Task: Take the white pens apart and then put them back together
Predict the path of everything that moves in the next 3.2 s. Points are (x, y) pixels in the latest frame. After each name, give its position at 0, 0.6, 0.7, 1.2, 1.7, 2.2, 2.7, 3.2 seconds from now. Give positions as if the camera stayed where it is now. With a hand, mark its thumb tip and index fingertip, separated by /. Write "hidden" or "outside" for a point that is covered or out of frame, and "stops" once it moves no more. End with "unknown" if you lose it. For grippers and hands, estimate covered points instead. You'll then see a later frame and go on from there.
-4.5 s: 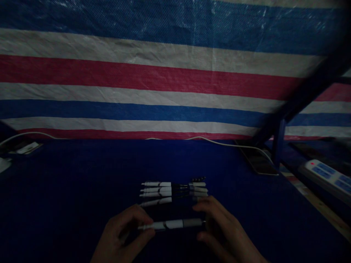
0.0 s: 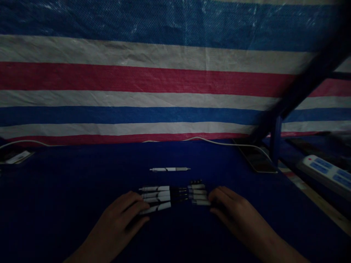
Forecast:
white pen with grey grip: (156, 208) (156, 210) (157, 212) (157, 212) (174, 223) (174, 231) (176, 237) (175, 239)
grey pen grip section with refill: (202, 202) (202, 205) (202, 206) (202, 205) (197, 218) hidden hidden hidden
left hand: (144, 213)/(151, 209) (141, 211)/(148, 212) (141, 213)/(148, 213) (142, 213)/(149, 213) (151, 229)/(158, 228) (153, 236)/(154, 237) (153, 242)/(155, 242) (154, 244)/(154, 245)
right hand: (217, 207)/(210, 207) (215, 206)/(210, 209) (215, 207)/(209, 209) (215, 208)/(211, 210) (207, 219)/(204, 220) (206, 222)/(201, 231) (205, 234)/(197, 243) (203, 234)/(201, 250)

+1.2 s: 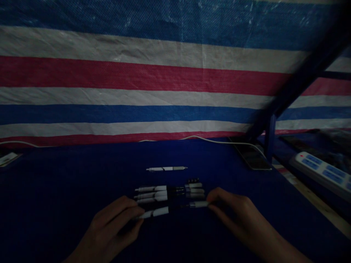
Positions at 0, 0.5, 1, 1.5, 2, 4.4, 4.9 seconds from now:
white pen with grey grip: (153, 213) (171, 224) (171, 231) (173, 238) (171, 240) (174, 243) (170, 224)
grey pen grip section with refill: (199, 204) (194, 217) hidden hidden hidden hidden hidden
left hand: (138, 214)/(145, 214) (148, 230)/(154, 229) (150, 237)/(150, 238) (150, 243)/(151, 244) (150, 246)/(150, 247) unknown
right hand: (212, 206)/(208, 208) (204, 218)/(201, 219) (203, 221)/(198, 230) (202, 233)/(194, 243) (200, 234)/(198, 250) (197, 226)/(215, 258) (208, 194)/(205, 249)

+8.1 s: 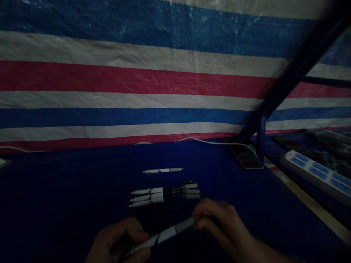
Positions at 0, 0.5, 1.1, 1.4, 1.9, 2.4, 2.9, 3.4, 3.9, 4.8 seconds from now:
white pen with grey grip: (165, 235) (165, 235) (169, 219) (165, 161) (163, 167) stops
white pen with grey grip: (147, 202) (147, 202) (147, 202) (147, 202) (147, 202) (149, 203) (149, 206) (153, 212) (167, 224) (167, 225)
grey pen grip section with refill: (192, 196) (192, 196) (192, 196) (192, 196) (192, 196) (192, 199) (195, 200) (191, 205) (188, 219) hidden
right hand: (195, 220)/(196, 228) (196, 223)/(194, 232) (197, 214)/(195, 229) (211, 186)/(202, 180) (205, 186)/(200, 185) (204, 202)/(196, 200) (206, 199)/(201, 202) (202, 206)/(199, 209) (195, 221)/(192, 217) (202, 220)/(194, 215)

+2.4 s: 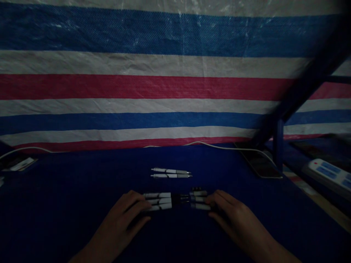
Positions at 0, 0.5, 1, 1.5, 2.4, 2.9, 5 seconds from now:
white pen with grey grip: (157, 207) (157, 211) (161, 218) (176, 231) (175, 233) (176, 237) (172, 225)
grey pen grip section with refill: (202, 207) (205, 208) (201, 213) (198, 229) hidden hidden hidden
left hand: (145, 214)/(153, 208) (145, 213)/(152, 211) (147, 218)/(154, 216) (157, 234)/(161, 239) (155, 237)/(159, 240) (156, 238)/(160, 239) unknown
right hand: (215, 211)/(206, 209) (217, 208)/(212, 212) (213, 215)/(209, 219) (205, 231)/(202, 226) (213, 231)/(204, 224) (208, 231)/(203, 238) (208, 220)/(204, 219)

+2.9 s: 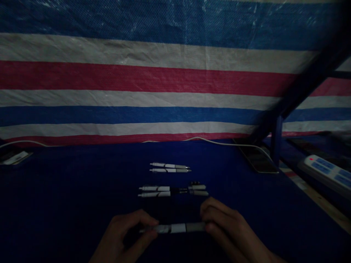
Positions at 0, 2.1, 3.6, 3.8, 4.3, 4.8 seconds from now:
white pen with grey grip: (174, 229) (171, 218) (178, 227) (173, 169) (171, 162) (171, 160)
right hand: (206, 223)/(201, 230) (207, 213)/(203, 212) (205, 208)/(218, 246) (216, 196)/(208, 223) (216, 187)/(212, 214) (212, 195)/(210, 195)

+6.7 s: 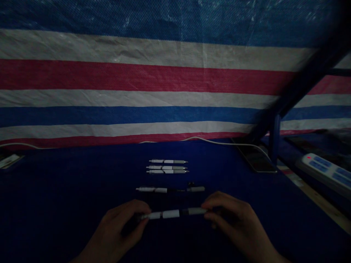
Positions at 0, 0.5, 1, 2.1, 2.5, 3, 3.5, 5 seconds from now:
white pen with grey grip: (169, 214) (172, 219) (173, 221) (173, 223) (172, 222) (172, 225) (169, 219) (168, 214)
left hand: (145, 215)/(151, 214) (150, 225)/(153, 226) (150, 225)/(154, 225) (149, 226)/(153, 227) (148, 225)/(153, 226) (147, 223)/(151, 224) (143, 221)/(149, 219) (143, 218)/(146, 218)
right hand: (205, 212)/(202, 211) (206, 215)/(201, 217) (203, 220)/(198, 216) (205, 224)/(201, 225) (205, 225)/(197, 220) (203, 229)/(195, 232) (206, 209)/(194, 205) (206, 211)/(209, 209)

